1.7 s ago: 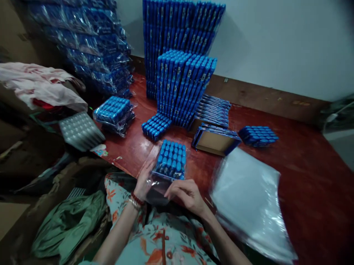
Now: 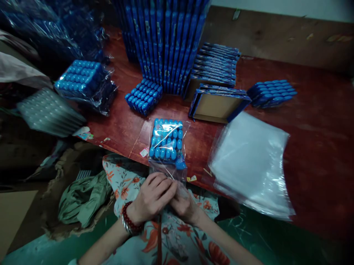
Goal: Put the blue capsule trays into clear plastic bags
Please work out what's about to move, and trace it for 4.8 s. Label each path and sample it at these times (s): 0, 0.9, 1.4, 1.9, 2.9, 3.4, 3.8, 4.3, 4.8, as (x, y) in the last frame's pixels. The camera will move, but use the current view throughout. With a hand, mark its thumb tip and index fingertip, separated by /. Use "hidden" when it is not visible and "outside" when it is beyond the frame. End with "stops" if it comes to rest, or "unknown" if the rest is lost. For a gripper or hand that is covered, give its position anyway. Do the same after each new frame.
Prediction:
bagged box of blue capsules: (166, 141) (171, 142) (174, 148) (174, 151) (175, 152) (173, 153) (173, 151) stops
left hand: (169, 194)/(183, 183) (178, 137)/(180, 125) (183, 133)/(177, 118) (181, 135)/(175, 120) stops
right hand: (170, 194)/(159, 190) (189, 173)/(184, 162) (195, 167)/(200, 157) (195, 163)/(197, 149) (196, 167)/(194, 151) (194, 160)/(190, 149) (197, 160)/(192, 153) (193, 154)/(189, 149) (190, 149)/(188, 149)

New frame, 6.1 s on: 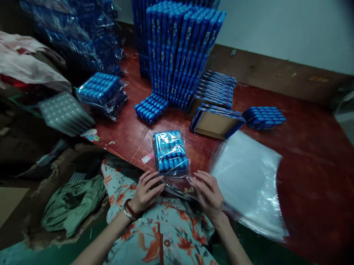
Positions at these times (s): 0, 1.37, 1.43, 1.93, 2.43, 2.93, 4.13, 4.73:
bagged box of blue capsules: (170, 153) (165, 152) (164, 152) (166, 155) (166, 155) (166, 155) (166, 134) (168, 136)
left hand: (159, 188)/(166, 185) (142, 168)/(149, 166) (142, 169)/(150, 168) (141, 185)/(150, 189) (127, 189)/(137, 184) (146, 197)/(139, 176) (135, 144)/(115, 106) (162, 126)/(151, 102)
right hand: (197, 185)/(191, 179) (146, 171)/(139, 165) (145, 170)/(139, 166) (226, 143)/(224, 150) (220, 217)/(218, 211) (180, 205)/(184, 214) (199, 120)/(203, 108) (182, 156)/(189, 158)

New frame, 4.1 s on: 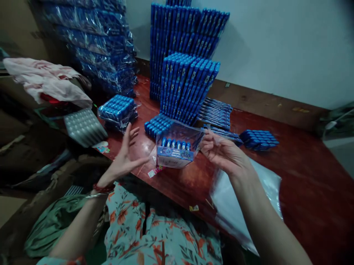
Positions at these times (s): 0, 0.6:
left hand: (152, 157)/(137, 125) (173, 143)/(163, 122)
right hand: (206, 140)/(209, 131) (193, 170)/(198, 173)

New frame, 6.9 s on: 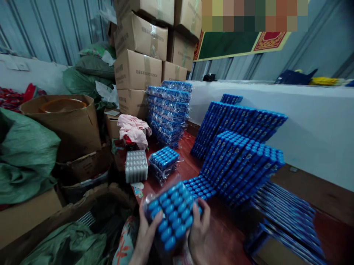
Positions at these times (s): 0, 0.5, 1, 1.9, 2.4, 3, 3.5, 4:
bagged box of blue capsules: (172, 214) (166, 149) stops
blue capsule tray: (199, 188) (199, 188) (199, 188) (202, 195) (193, 209) (189, 228) outside outside
shallow blue cardboard box: (279, 252) (279, 252) (279, 252) outside outside outside outside outside
left hand: (157, 209)/(143, 196) (160, 148)/(147, 150) unknown
right hand: (196, 205)/(197, 200) (174, 145)/(177, 141) (187, 163)/(189, 157) outside outside (195, 221)/(201, 210) outside/(268, 258) outside

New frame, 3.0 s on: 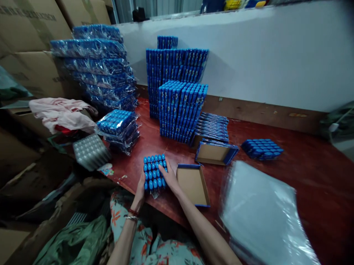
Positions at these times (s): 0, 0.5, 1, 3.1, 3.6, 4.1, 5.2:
blue capsule tray: (155, 172) (192, 176) (193, 184) (178, 192) stops
shallow blue cardboard box: (192, 185) (192, 185) (198, 200) (179, 206) stops
clear plastic bag: hidden (267, 221) (267, 221) (267, 221) (267, 221) (261, 213) (240, 204)
left hand: (144, 171)/(147, 164) (178, 178)/(175, 166) (183, 173)/(177, 160) unknown
right hand: (159, 166)/(164, 156) (195, 173)/(203, 159) (203, 174)/(205, 163) unknown

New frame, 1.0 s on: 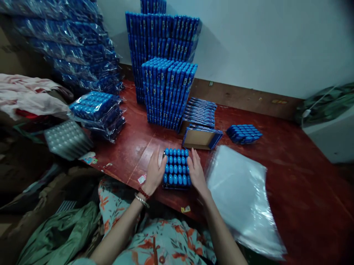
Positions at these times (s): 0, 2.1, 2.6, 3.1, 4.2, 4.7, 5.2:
blue capsule tray: (177, 168) (163, 176) stops
shallow blue cardboard box: (177, 183) (163, 188) stops
clear plastic bag: (241, 195) (241, 195) (241, 195) (235, 189) (217, 184) (190, 168) (179, 156)

